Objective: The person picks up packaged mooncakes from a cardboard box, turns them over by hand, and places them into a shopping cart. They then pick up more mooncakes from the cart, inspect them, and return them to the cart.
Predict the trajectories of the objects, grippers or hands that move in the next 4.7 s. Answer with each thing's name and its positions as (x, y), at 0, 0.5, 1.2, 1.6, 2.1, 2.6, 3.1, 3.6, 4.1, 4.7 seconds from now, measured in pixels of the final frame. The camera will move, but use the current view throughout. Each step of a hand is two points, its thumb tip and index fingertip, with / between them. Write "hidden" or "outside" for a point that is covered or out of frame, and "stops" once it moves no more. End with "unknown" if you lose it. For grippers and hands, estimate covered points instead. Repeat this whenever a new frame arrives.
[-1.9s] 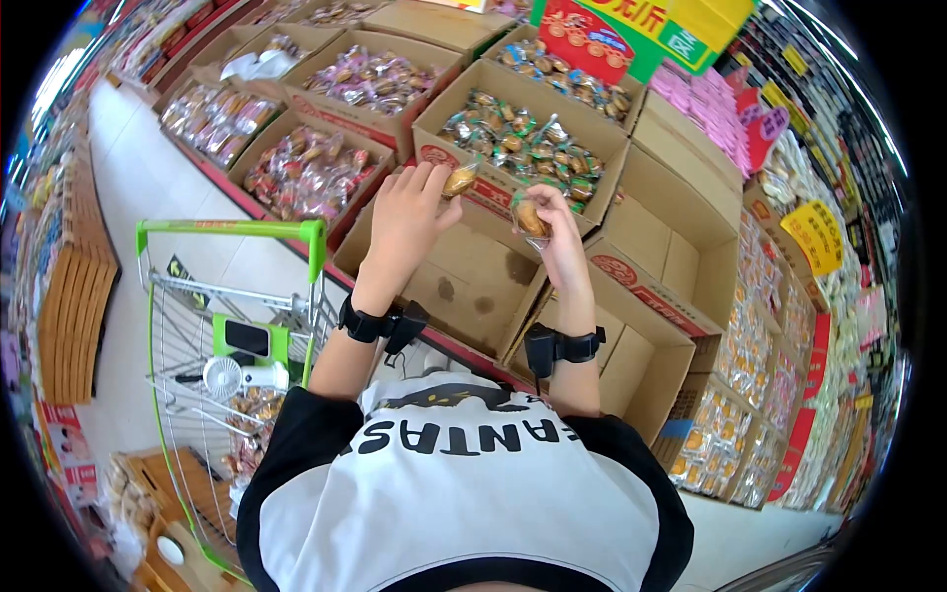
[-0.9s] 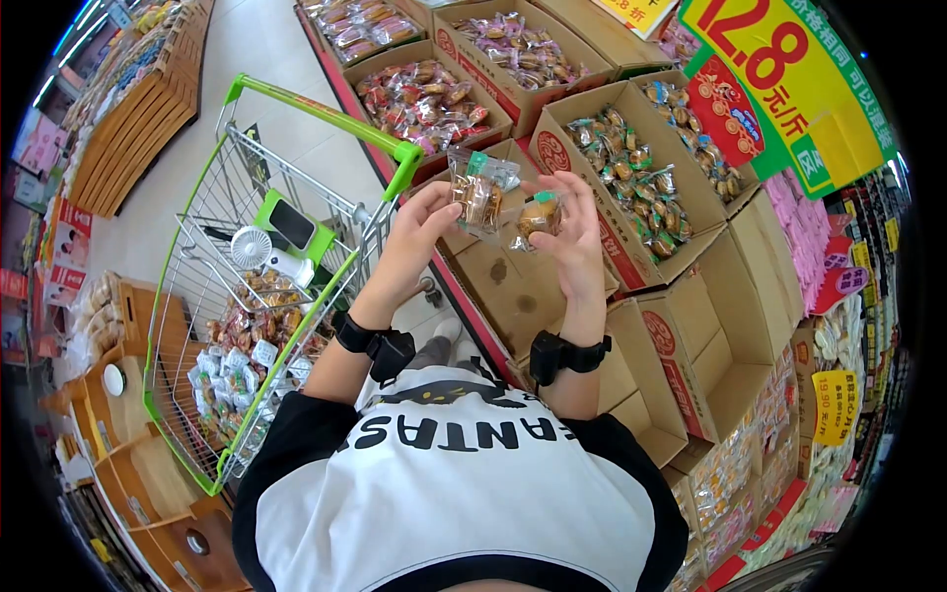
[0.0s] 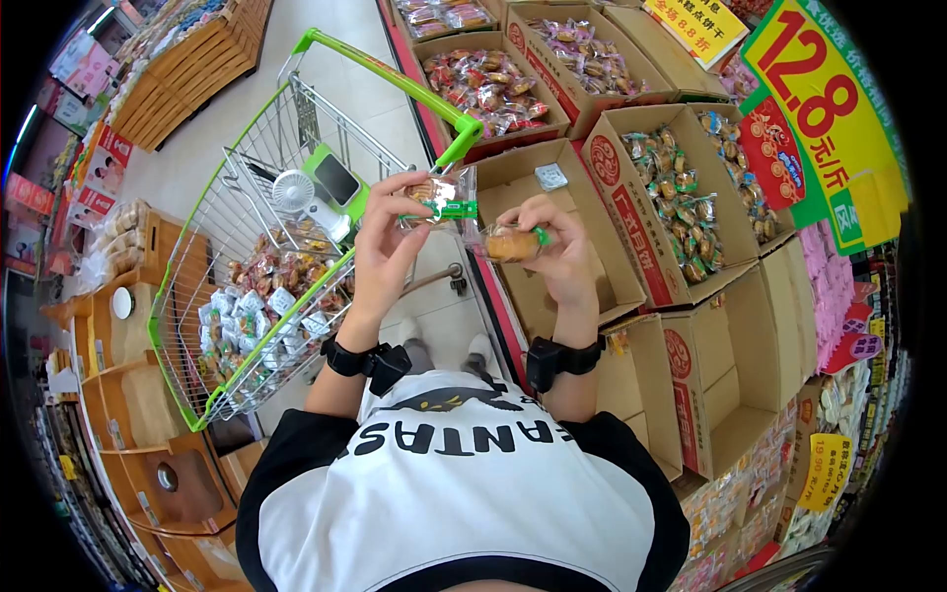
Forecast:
mooncake in clear and green wrapper: (436, 197) (278, 215) (171, 301) (158, 336) (186, 360) (192, 368) hidden hidden hidden hidden
mooncake in clear and green wrapper: (513, 244) (343, 249) (176, 287) (160, 323) (194, 347) (191, 360) hidden hidden hidden hidden
left hand: (428, 231)/(427, 204) (283, 239)/(261, 213) (182, 313)/(161, 294) (165, 337)/(148, 321) (182, 359)/(174, 355) (186, 368)/(185, 366) (194, 373)/(198, 369) (209, 339)/(209, 329) (258, 318)/(257, 301) (369, 293)/(380, 277)
right hand: (512, 257)/(523, 222) (354, 262)/(349, 234) (199, 303)/(176, 284) (175, 336)/(165, 323) (190, 344)/(195, 332) (189, 359)/(192, 348) (206, 351)/(206, 345) (215, 320)/(211, 318) (257, 291)/(251, 285) (410, 267)/(399, 258)

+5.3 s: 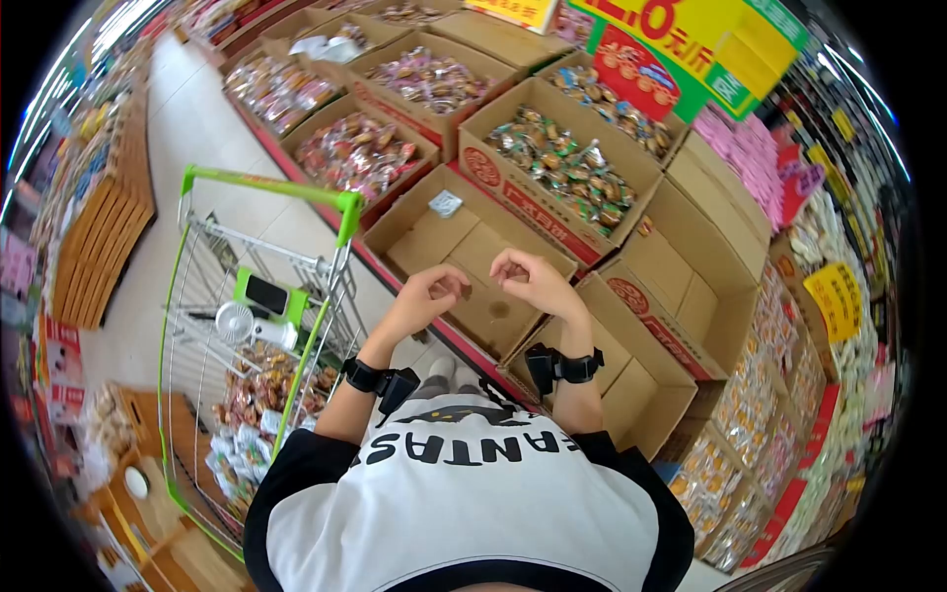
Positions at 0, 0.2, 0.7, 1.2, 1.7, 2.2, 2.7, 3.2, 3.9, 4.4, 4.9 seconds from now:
mooncake in clear and green wrapper: hidden hidden hidden hidden hidden hidden hidden hidden (570, 180) (542, 168) (468, 208)
mooncake in clear and green wrapper: hidden hidden hidden hidden hidden hidden hidden hidden (573, 208) (583, 188) (541, 197)
left hand: (449, 296)/(463, 283) (478, 280)/(491, 272) (551, 219)/(563, 213) (619, 155)/(624, 154) (590, 176)/(584, 184) (580, 201)/(572, 204) (566, 206)/(557, 203) (556, 211)/(547, 208) (582, 166)/(588, 173) (552, 148)/(566, 141) (485, 175)/(489, 191)
right hand: (503, 281)/(498, 273) (535, 272)/(532, 262) (634, 258)/(636, 249) (677, 183)/(678, 177) (593, 207)/(598, 210) (568, 234)/(572, 235) (565, 232)/(567, 229) (559, 227)/(559, 221) (582, 211)/(569, 200) (599, 196)/(590, 182) (568, 222)/(556, 203)

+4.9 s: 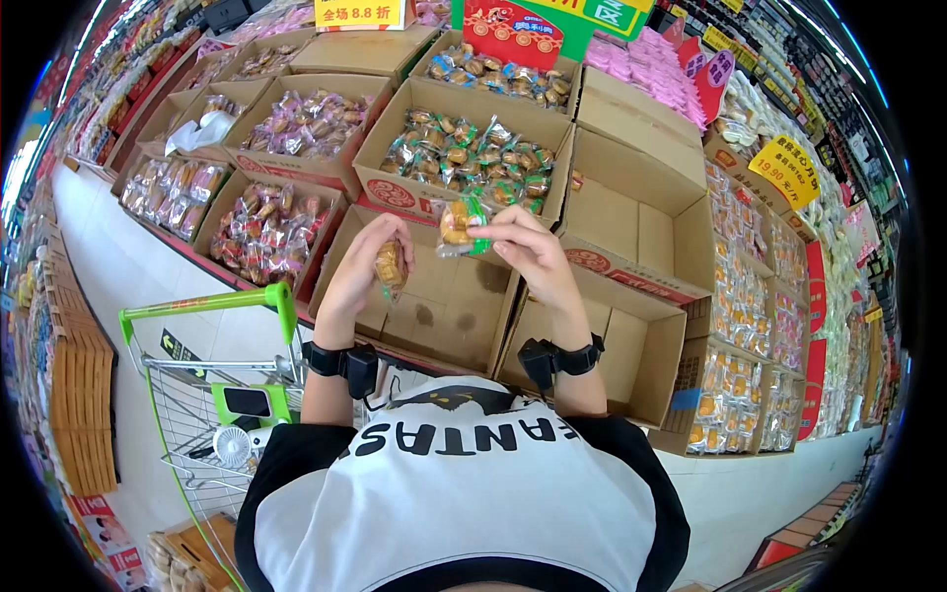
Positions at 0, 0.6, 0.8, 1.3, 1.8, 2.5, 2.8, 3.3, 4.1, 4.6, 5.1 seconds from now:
mooncake in clear and green wrapper: (391, 263) (374, 311) (353, 323) (330, 332) (316, 317) (329, 343) (342, 381) (340, 428) (302, 560) outside outside
mooncake in clear and green wrapper: (460, 225) (396, 294) (376, 309) (353, 340) (361, 306) (359, 315) (353, 350) (342, 403) (302, 545) (306, 582) outside
left hand: (394, 221)/(405, 236) (378, 281)/(381, 269) (357, 294)/(357, 282) (307, 313)/(315, 292) (299, 318)/(284, 290) (316, 353)/(298, 345) (346, 389)/(320, 386) (353, 429)/(322, 429) (312, 560)/(286, 559) outside outside
right hand: (499, 240)/(478, 226) (408, 295)/(410, 241) (385, 312)/(377, 263) (352, 340)/(341, 309) (362, 321)/(353, 289) (373, 311)/(357, 292) (364, 339)/(343, 326) (357, 416)/(329, 379) (318, 560)/(282, 527) (309, 589)/(300, 574) outside/(316, 581)

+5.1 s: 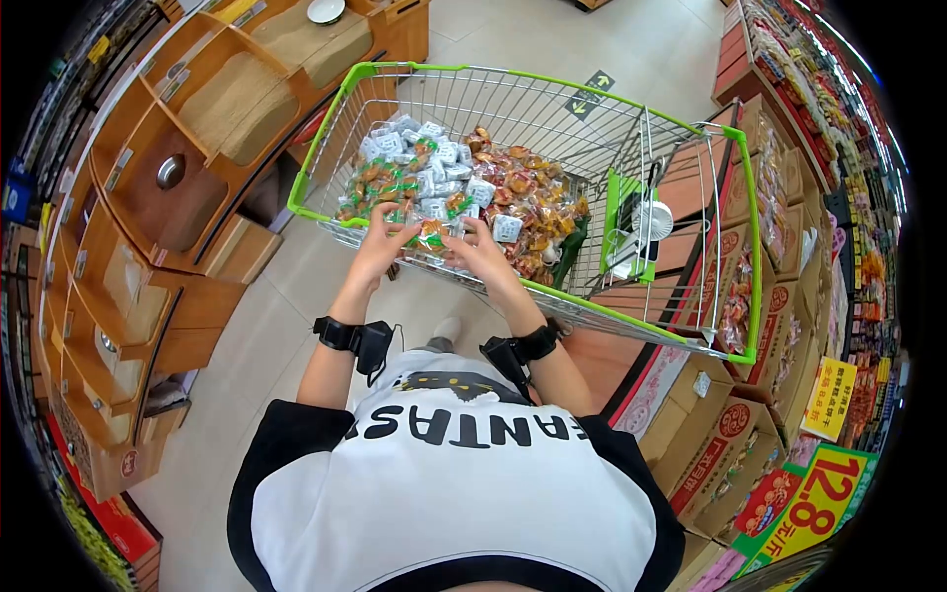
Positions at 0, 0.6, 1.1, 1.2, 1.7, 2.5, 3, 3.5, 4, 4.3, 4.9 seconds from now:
left hand: (417, 222)/(398, 204) (354, 199)/(355, 191) (473, 237)/(481, 238) (497, 247)/(504, 247) (602, 286)/(608, 287) (707, 407)/(706, 410) (721, 442)/(718, 445) (728, 452)/(724, 455) (728, 481)/(724, 485) (754, 500)/(750, 503) (736, 513)/(731, 512)
right hand: (446, 234)/(464, 218) (440, 230)/(440, 209) (503, 248)/(497, 238) (523, 254)/(518, 243) (760, 454)/(778, 445) unknown

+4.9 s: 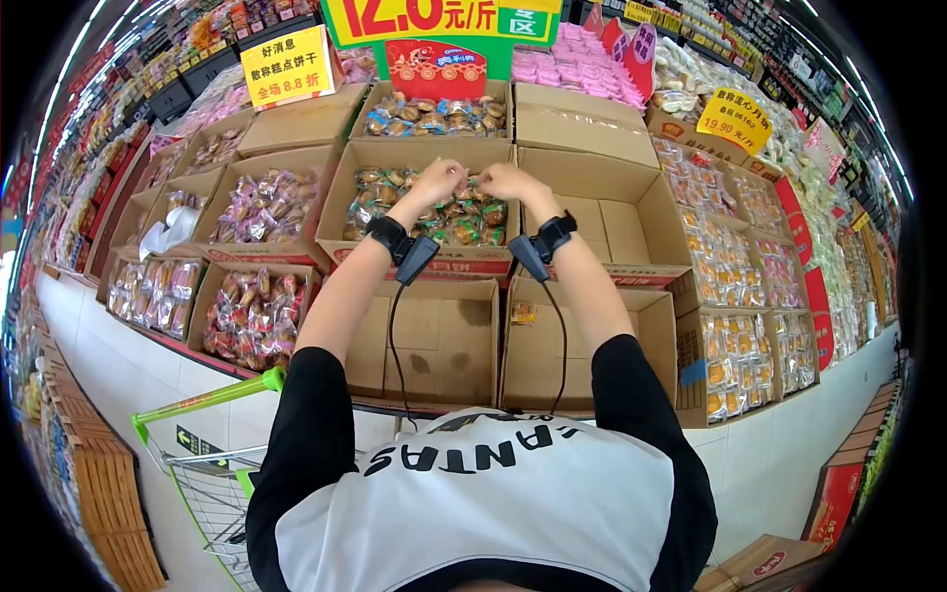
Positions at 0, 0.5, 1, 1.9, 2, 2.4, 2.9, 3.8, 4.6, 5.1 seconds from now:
mooncake in clear and green wrapper: hidden hidden hidden hidden hidden (445, 213) (410, 192) (332, 314) (308, 320) (342, 328)
mooncake in clear and green wrapper: hidden hidden hidden hidden hidden (468, 219) (447, 181) (399, 286) (389, 287) (377, 315)
left hand: (462, 169)/(464, 177) (466, 205)/(454, 211) (478, 220)/(458, 225) (476, 227)/(475, 225) (473, 229)/(474, 229) (450, 212)/(449, 211) (408, 198)/(395, 168) (328, 330)/(304, 301) (309, 337)/(276, 315) (343, 344)/(312, 319)
right hand: (480, 186)/(482, 183) (472, 221)/(479, 222) (481, 224)/(486, 224) (480, 231)/(486, 232) (480, 244)/(487, 236) (466, 227)/(465, 219) (445, 188)/(441, 161) (405, 286)/(405, 246) (406, 278)/(393, 248) (388, 302)/(365, 274)

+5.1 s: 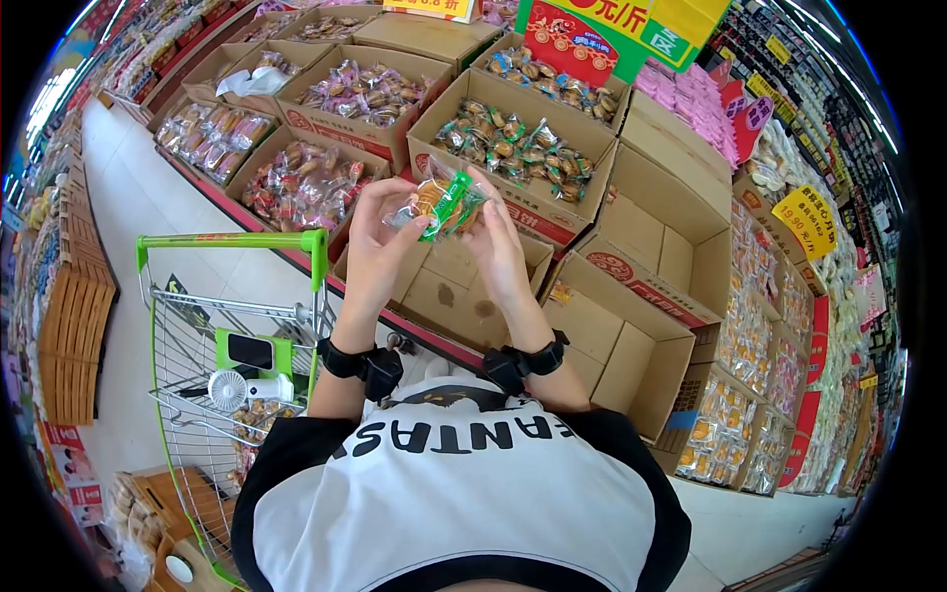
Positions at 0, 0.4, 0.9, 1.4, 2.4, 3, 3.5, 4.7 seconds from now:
mooncake in clear and green wrapper: (434, 201) (440, 221) (379, 252) (324, 336) (259, 474) (270, 547) (267, 578) hidden
mooncake in clear and green wrapper: (466, 209) (455, 209) (393, 232) (342, 325) (261, 457) (274, 538) (263, 569) hidden
left hand: (427, 217)/(408, 180) (432, 233)/(417, 204) (375, 268)/(346, 231) (333, 351)/(303, 326) (257, 480)/(251, 467) (263, 549)/(276, 548) (256, 579)/(261, 568) (262, 520)/(259, 511)
right hand: (486, 199)/(470, 169) (427, 247)/(455, 171) (378, 283)/(381, 199) (340, 357)/(310, 303) (267, 474)/(245, 441) (266, 539)/(264, 528) (255, 565)/(247, 552) (257, 518)/(251, 518)

